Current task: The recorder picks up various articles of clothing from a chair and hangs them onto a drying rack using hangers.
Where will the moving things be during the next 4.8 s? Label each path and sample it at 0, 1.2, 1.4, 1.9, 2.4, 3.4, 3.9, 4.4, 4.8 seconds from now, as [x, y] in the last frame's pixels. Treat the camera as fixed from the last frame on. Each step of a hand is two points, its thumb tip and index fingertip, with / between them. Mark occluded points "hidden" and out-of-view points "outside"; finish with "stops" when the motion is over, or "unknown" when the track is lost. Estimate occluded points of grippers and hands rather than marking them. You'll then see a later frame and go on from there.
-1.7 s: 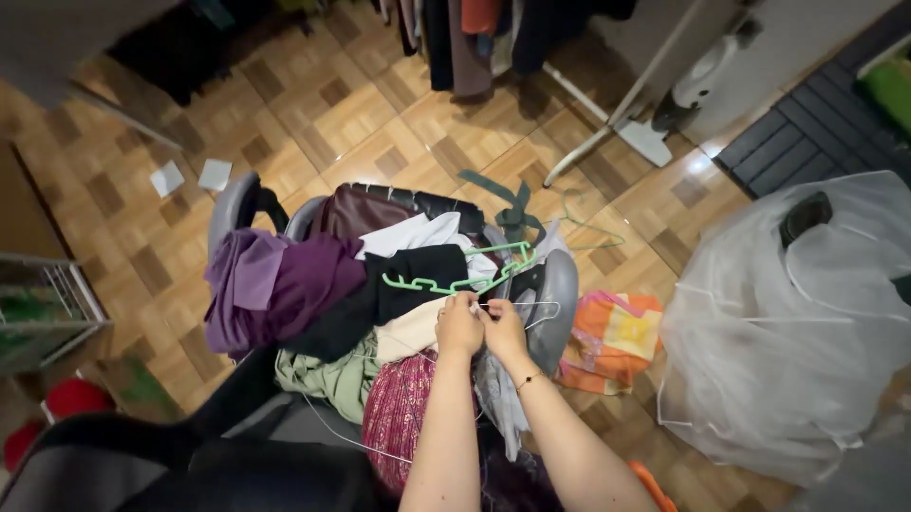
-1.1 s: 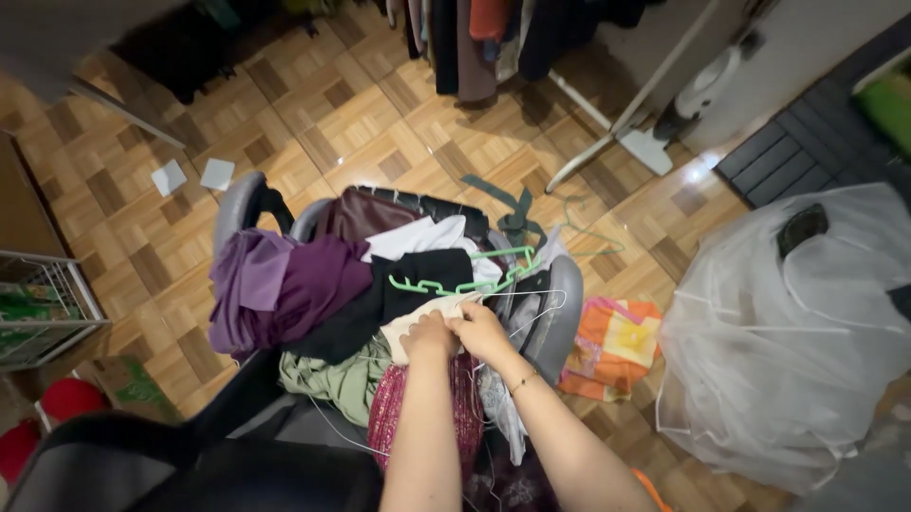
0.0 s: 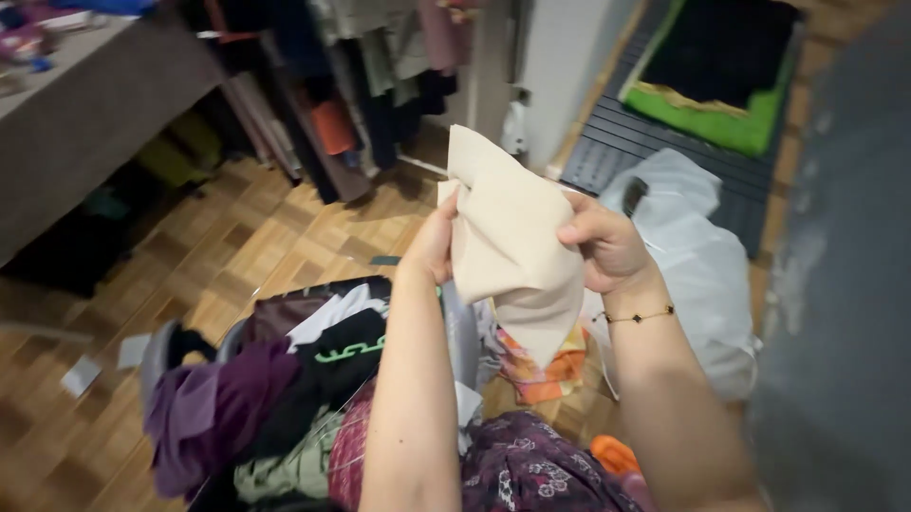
cream cloth: [512, 242] [566, 12] outside outside outside outside outside outside outside
left hand: [454, 181]/[493, 186] outside outside outside outside outside outside outside outside
right hand: [568, 229]/[516, 199] outside outside outside outside outside outside outside outside

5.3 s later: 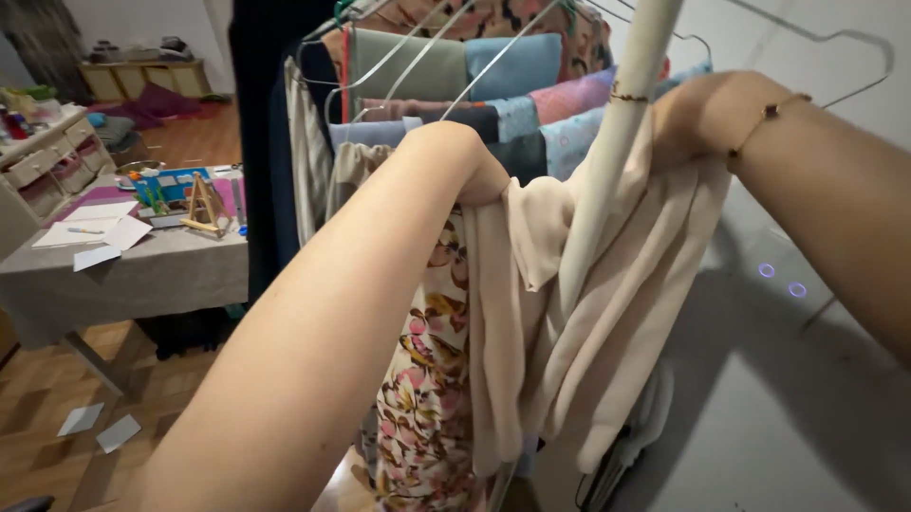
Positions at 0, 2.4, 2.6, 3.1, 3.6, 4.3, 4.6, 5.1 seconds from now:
cream cloth: [598, 299] [469, 410] stops
left hand: [519, 198]/[543, 177] [489, 464]/[482, 450] outside outside outside outside outside outside
right hand: [648, 143]/[630, 142] [602, 388]/[595, 384] [512, 446]/[507, 445] outside outside outside outside outside

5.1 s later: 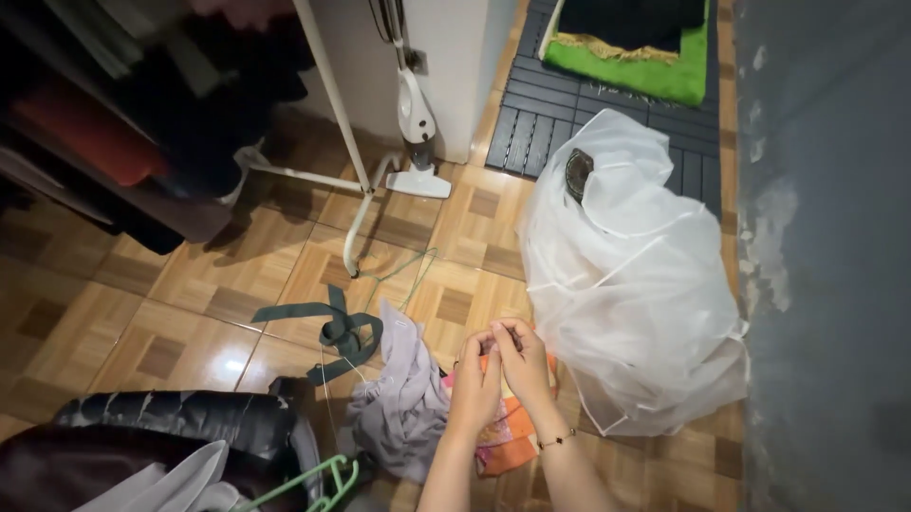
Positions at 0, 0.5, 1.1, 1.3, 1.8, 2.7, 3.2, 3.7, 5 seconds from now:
orange and pink patterned scarf: [505, 427] [505, 427] [502, 369] [502, 369] [482, 340] hidden hidden hidden hidden
left hand: [496, 347]/[495, 335] [468, 343]/[460, 336] [416, 396]/[398, 369] [404, 381]/[395, 370] [425, 318]/[425, 314] unknown
right hand: [497, 327]/[492, 327] [478, 342]/[477, 341] [485, 403]/[485, 381] [484, 388]/[483, 383] [494, 325]/[495, 322] [574, 24]/outside unknown

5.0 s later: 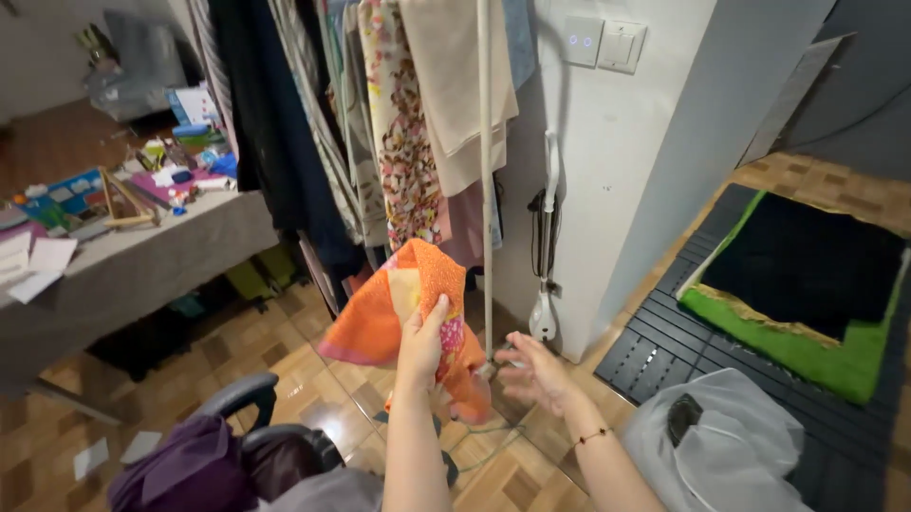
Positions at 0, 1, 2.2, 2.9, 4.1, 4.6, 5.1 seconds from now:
orange and pink patterned scarf: [413, 324] [453, 255] [487, 239] [447, 221] [452, 206] [454, 225] [453, 247]
left hand: [440, 299]/[450, 290] [405, 224]/[421, 205] [453, 232]/[451, 226] [391, 192]/[392, 198] [426, 172]/[434, 177] [410, 181]/[411, 192] [432, 225]/[423, 223]
right hand: [520, 338]/[510, 340] [481, 221]/[473, 214] [455, 191]/[461, 200] [497, 189]/[500, 195] [457, 212]/[457, 175] [469, 184]/[461, 182] [488, 154]/[478, 153]

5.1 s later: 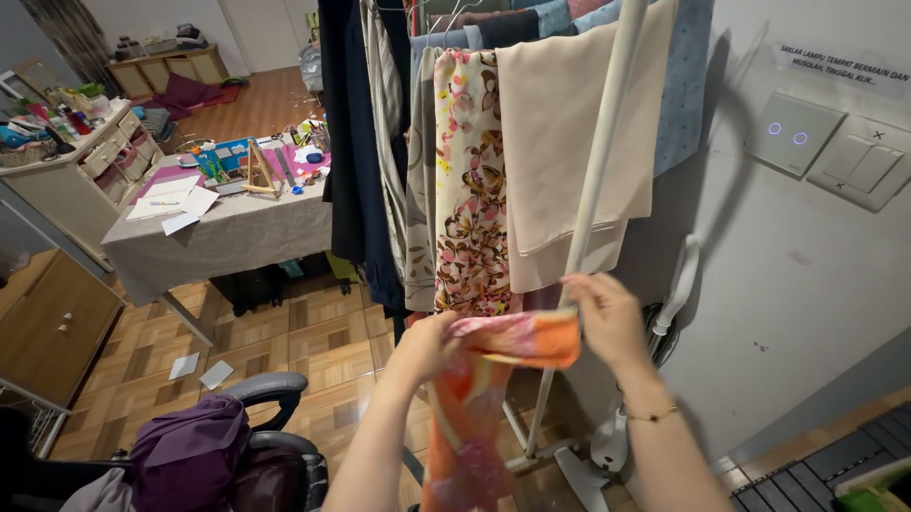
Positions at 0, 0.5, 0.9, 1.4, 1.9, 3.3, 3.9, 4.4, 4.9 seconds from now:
orange and pink patterned scarf: [477, 391] [462, 388] [490, 393] [531, 318] [509, 337] [489, 358] [499, 348] [514, 347] [532, 321]
left hand: [467, 345]/[461, 333] [486, 302]/[487, 301] [508, 308]/[515, 318] [435, 232]/[461, 237] [417, 270]/[412, 265] [417, 205]/[467, 209] [442, 261]/[481, 253] [440, 318]/[413, 287] [309, 329]/[308, 318]
right hand: [577, 287]/[565, 278] [503, 380]/[498, 310] [511, 352]/[513, 341] [689, 261]/[684, 261] [659, 323]/[661, 318] [578, 358]/[592, 314] [623, 375]/[618, 366] [694, 279]/[684, 274] unknown

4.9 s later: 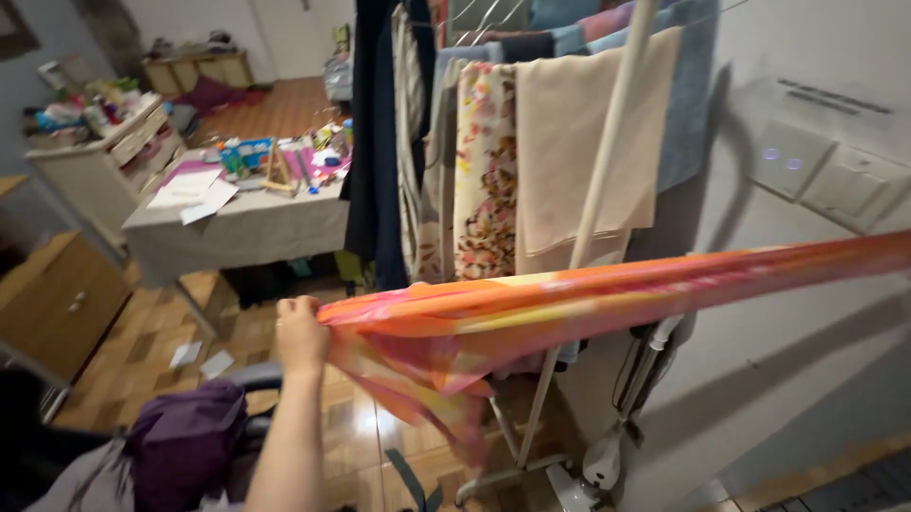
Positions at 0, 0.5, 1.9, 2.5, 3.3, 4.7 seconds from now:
orange and pink patterned scarf: [527, 320] [533, 371] [513, 451] [502, 453] [476, 428] [569, 369]
left hand: [318, 315]/[318, 304] [275, 339]/[265, 337] [497, 400]/[504, 384] [486, 357]/[481, 360] [503, 351]/[490, 354] [404, 312]/[392, 311]

